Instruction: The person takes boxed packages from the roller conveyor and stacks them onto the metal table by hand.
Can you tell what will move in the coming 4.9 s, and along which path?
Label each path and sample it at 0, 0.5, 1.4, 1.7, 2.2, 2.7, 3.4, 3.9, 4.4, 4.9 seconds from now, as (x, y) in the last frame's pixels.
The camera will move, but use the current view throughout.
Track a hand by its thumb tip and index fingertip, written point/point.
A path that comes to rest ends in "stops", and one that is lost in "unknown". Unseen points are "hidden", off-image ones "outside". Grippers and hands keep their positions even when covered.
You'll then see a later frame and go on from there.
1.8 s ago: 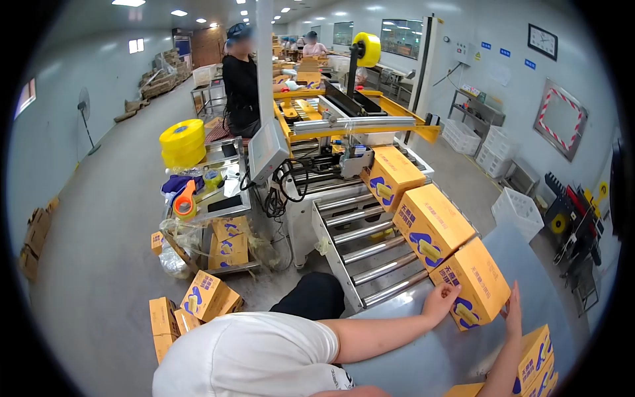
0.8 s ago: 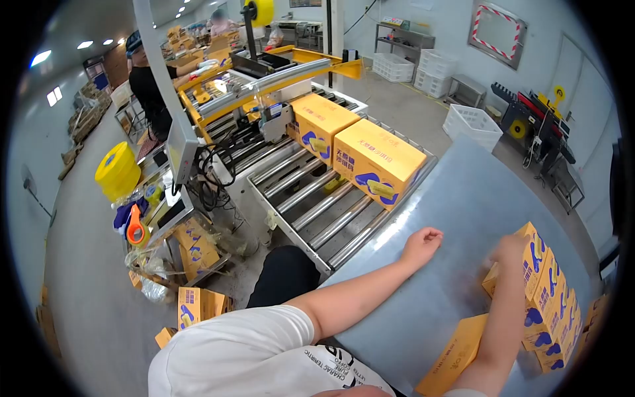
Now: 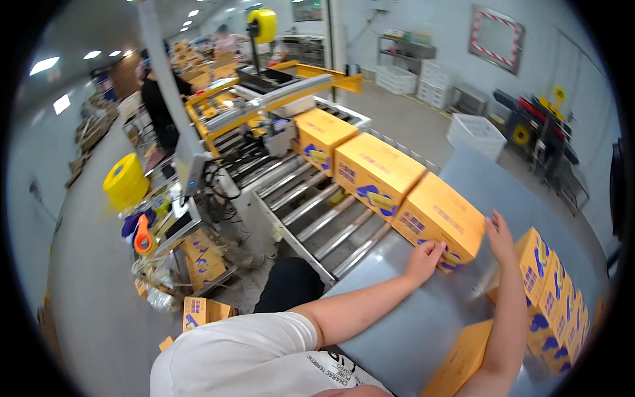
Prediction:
yellow printed carton: (442, 220) (452, 243) (515, 257) (521, 261) stops
yellow printed carton: (379, 174) (379, 174) (379, 174) (379, 174) (379, 174) (379, 174) (379, 174) (379, 174) (450, 230) (488, 253)
left hand: (442, 245)/(442, 254) (431, 229)/(418, 221) (446, 250)/(448, 252) (448, 253)/(449, 258) (447, 252)/(448, 260) (448, 258)/(447, 266) (450, 261)/(451, 268) unknown
right hand: (488, 220)/(494, 212) (449, 258)/(456, 223) (486, 241)/(497, 236) (473, 236)/(482, 231) (534, 187)/(533, 181) unknown

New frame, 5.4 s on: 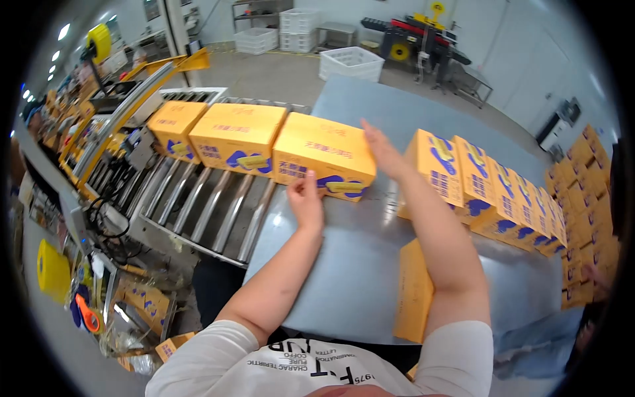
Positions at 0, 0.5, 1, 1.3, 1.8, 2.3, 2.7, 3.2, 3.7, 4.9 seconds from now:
yellow printed carton: (324, 156) (370, 174) (396, 170) (366, 189) (350, 220) (350, 220) (350, 220) hidden hidden hidden
yellow printed carton: (238, 138) (238, 138) (238, 138) (238, 138) (238, 138) (299, 175) (305, 195) (386, 176) (429, 162) hidden
yellow printed carton: (179, 129) (179, 129) (179, 129) (179, 129) (179, 129) (179, 129) (179, 129) (179, 129) (260, 177) (396, 181)
left hand: (305, 174)/(305, 179) (330, 179)/(332, 174) (333, 184)/(338, 186) (335, 183)/(339, 184) (336, 182)/(341, 189) (308, 176)/(313, 181) (308, 170)/(292, 172) (327, 178)/(328, 174) (330, 178)/(335, 187) (330, 181)/(333, 179)
right hand: (369, 129)/(370, 123) (338, 195)/(340, 176) (355, 164)/(370, 162) (364, 162)/(375, 159) (381, 162)/(386, 159) (373, 134)/(369, 120) (367, 146)/(361, 131) (367, 158)/(382, 156) (379, 129)/(377, 124) (399, 174)/(398, 162)

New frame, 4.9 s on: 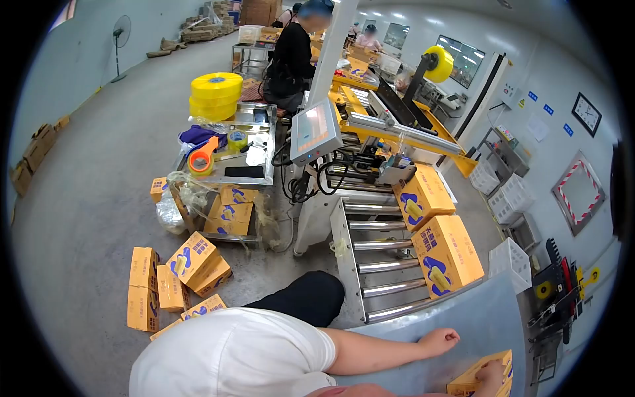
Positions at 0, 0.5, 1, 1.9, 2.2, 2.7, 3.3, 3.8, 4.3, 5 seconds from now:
yellow printed carton: (483, 377) outside stops
yellow printed carton: (446, 255) (446, 255) (469, 328) (483, 381) (482, 387) hidden hidden hidden hidden hidden
yellow printed carton: (424, 197) (424, 197) (424, 197) (424, 197) (424, 197) (424, 197) (424, 197) (475, 332) (488, 363) hidden
left hand: (456, 341)/(457, 341) (459, 348)/(456, 349) (456, 321)/(447, 321) (454, 351)/(454, 352) (456, 353)/(456, 354) (460, 347)/(460, 351) (459, 345)/(457, 346) (455, 322)/(448, 316) (450, 332)/(452, 325) (452, 343)/(453, 342)
right hand: (476, 375)/(483, 368) (491, 341)/(489, 341) (503, 341)/(500, 337) (490, 350)/(490, 363) (479, 360)/(486, 362) (493, 343)/(490, 346) (494, 343)/(490, 347) (502, 341)/(502, 338) (475, 347)/(480, 348) (468, 360)/(484, 356)

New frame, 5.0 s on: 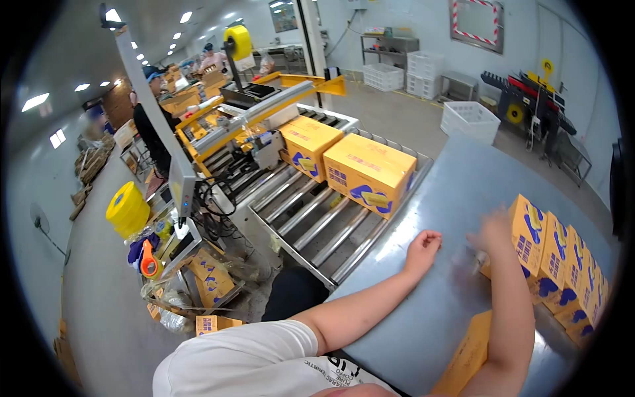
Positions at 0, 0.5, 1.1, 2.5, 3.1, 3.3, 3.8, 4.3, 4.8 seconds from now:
yellow printed carton: (369, 174) (369, 174) (443, 215) (551, 258) stops
yellow printed carton: (311, 146) (311, 146) (311, 146) (311, 146) (436, 213) (446, 231) (488, 243) (521, 244) (521, 244)
yellow printed carton: hidden (354, 176) (354, 176) (354, 176) (354, 176) (354, 176) (354, 176) (354, 176) (414, 210)
left hand: (438, 239)/(440, 236) (445, 241)/(444, 254) (425, 221)/(426, 227) (450, 248)/(450, 253) (420, 225)/(413, 226) (421, 224)/(408, 214) (440, 241)/(441, 236) (442, 242)/(443, 242) (445, 244)/(445, 247)
right hand: (471, 239)/(487, 222) (477, 202)/(485, 202) (490, 190)/(492, 191) (487, 214)/(498, 211) (482, 198)/(485, 193) (474, 200)/(476, 199) (495, 221)/(500, 208) (483, 228)/(498, 211) (485, 200)/(483, 196)

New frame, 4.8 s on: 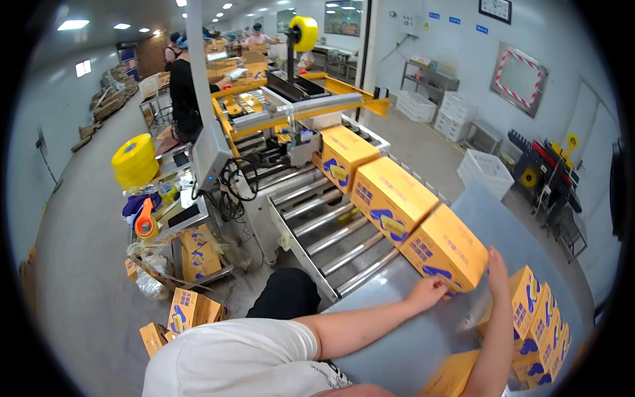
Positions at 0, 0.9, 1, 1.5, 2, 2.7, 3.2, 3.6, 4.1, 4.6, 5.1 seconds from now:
yellow printed carton: (446, 250) (490, 281) (493, 288) (519, 295) (519, 295) (519, 295) (519, 295) (519, 295) hidden hidden hidden
yellow printed carton: (394, 198) (394, 198) (394, 198) (434, 232) (460, 220) (506, 220) (514, 239) (546, 285) stops
yellow printed carton: (346, 157) (346, 157) (346, 157) (346, 157) (346, 157) (346, 157) (346, 157) (346, 157) (457, 222) (461, 232) (525, 300)
left hand: (447, 285)/(445, 287) (437, 270)/(441, 269) (439, 272)/(443, 273) (448, 277)/(444, 286) (434, 261)/(431, 254) (447, 270)/(448, 257) (441, 280)/(445, 270) (453, 292)/(456, 288) (440, 270)/(436, 274) (444, 275)/(445, 268) (453, 286)/(457, 285)
right hand: (491, 254)/(489, 250) (474, 276)/(486, 278) (488, 269)/(498, 279) (493, 258)/(489, 265) (465, 270)/(471, 258) (469, 269)/(482, 260) (480, 270)/(485, 269) (507, 283)/(510, 283) (498, 253)/(493, 251) (458, 272)/(460, 258) (507, 298)/(518, 292)

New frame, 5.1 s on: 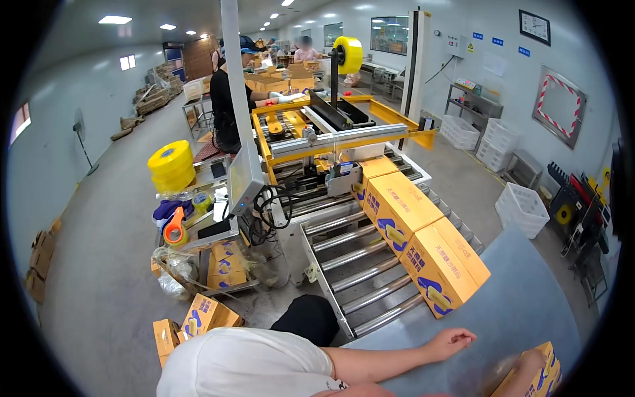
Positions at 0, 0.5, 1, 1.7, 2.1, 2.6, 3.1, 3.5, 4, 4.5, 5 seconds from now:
yellow printed carton: (444, 266) (472, 312) (486, 334) (532, 355) (533, 355) (533, 355) (533, 355) (533, 355) hidden hidden hidden
yellow printed carton: (401, 211) (401, 211) (401, 211) (401, 211) (401, 211) (401, 211) (476, 305) (485, 324) (528, 363) (531, 377) (531, 377)
yellow printed carton: (375, 174) (375, 174) (375, 174) (375, 174) (375, 174) (375, 174) (375, 174) (375, 174) (375, 174) (375, 174) (470, 323)
left hand: (469, 341)/(473, 339) (451, 315)/(449, 316) (454, 313)/(454, 303) (455, 329)/(461, 326) (458, 327)/(462, 326) (461, 330)/(465, 333) (452, 308)/(450, 319) (460, 321)/(455, 303) (465, 341)/(467, 338) (467, 347)/(470, 343) (455, 314)/(442, 307)
right hand: (518, 355)/(530, 350) (516, 312)/(516, 306) (465, 343)/(477, 315) (515, 337)/(530, 330) (505, 328)/(516, 320) (510, 314)/(513, 313) (518, 309)/(515, 305) (471, 334)/(483, 316) (493, 352)/(509, 349) (496, 329)/(505, 328) (512, 310)/(517, 303)

